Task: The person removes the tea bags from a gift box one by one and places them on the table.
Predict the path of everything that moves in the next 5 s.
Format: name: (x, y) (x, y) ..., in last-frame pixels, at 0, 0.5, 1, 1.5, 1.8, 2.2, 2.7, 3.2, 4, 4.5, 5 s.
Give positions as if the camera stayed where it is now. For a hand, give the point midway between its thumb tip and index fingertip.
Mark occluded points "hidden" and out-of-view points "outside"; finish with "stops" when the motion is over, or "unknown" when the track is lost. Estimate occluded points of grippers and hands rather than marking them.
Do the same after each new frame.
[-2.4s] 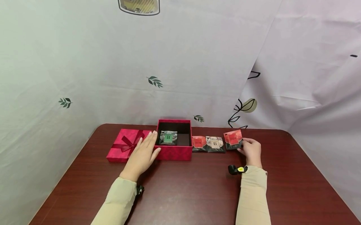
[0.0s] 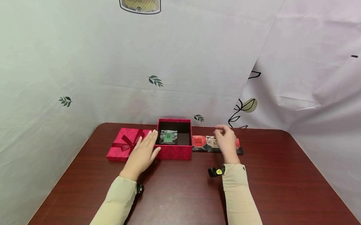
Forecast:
right hand: (215, 129) (194, 129) (179, 128) (171, 128) (171, 128) (170, 131) (170, 131) (170, 130) (168, 132) (170, 128) (175, 129)

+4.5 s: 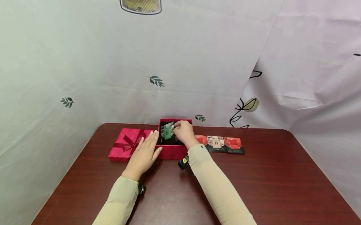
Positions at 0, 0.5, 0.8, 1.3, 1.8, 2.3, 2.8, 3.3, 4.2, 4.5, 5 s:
green-label tea bag: (168, 132) (170, 133) (174, 133) (184, 133) (193, 140) (202, 146) (208, 153) (206, 156) (203, 158) stops
right hand: (171, 128) (176, 129) (181, 129) (193, 131) (202, 138) (209, 143) (214, 150) (211, 153) (209, 158) (209, 157) (205, 146)

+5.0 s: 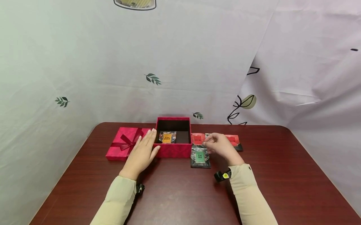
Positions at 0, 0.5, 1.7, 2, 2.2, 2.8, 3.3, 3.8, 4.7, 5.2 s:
right hand: (202, 144) (193, 137) (173, 127) (169, 126) (169, 127) (169, 133) (169, 133) (169, 135) (168, 135) (167, 130)

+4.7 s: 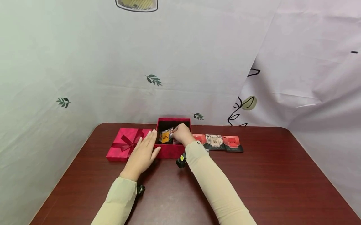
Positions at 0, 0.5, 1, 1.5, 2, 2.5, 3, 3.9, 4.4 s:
orange-label tea bag: (166, 136) (166, 132) (172, 130) (178, 131) (190, 133) (202, 134) (210, 138) (220, 150) (220, 155)
right hand: (168, 136) (168, 131) (176, 128) (185, 130) (198, 133) (210, 134) (218, 137) (227, 150) (227, 155)

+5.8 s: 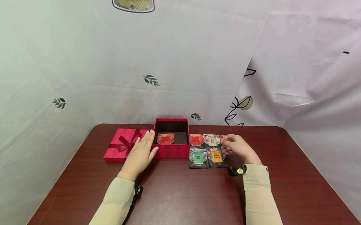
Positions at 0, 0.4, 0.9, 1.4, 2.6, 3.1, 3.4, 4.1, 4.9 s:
right hand: (220, 143) (207, 137) (188, 132) (172, 126) (166, 133) (166, 134) (166, 133) (165, 134) (163, 132)

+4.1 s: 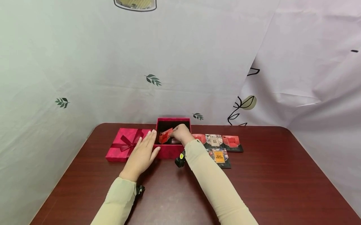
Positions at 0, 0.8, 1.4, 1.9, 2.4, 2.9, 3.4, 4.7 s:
red and black tea bag: (166, 136) (165, 135) (167, 131) (174, 128) (188, 129) (207, 134) (221, 141) (239, 155)
right hand: (167, 134) (165, 132) (170, 127) (180, 125) (197, 126) (216, 132) (230, 139) (245, 152)

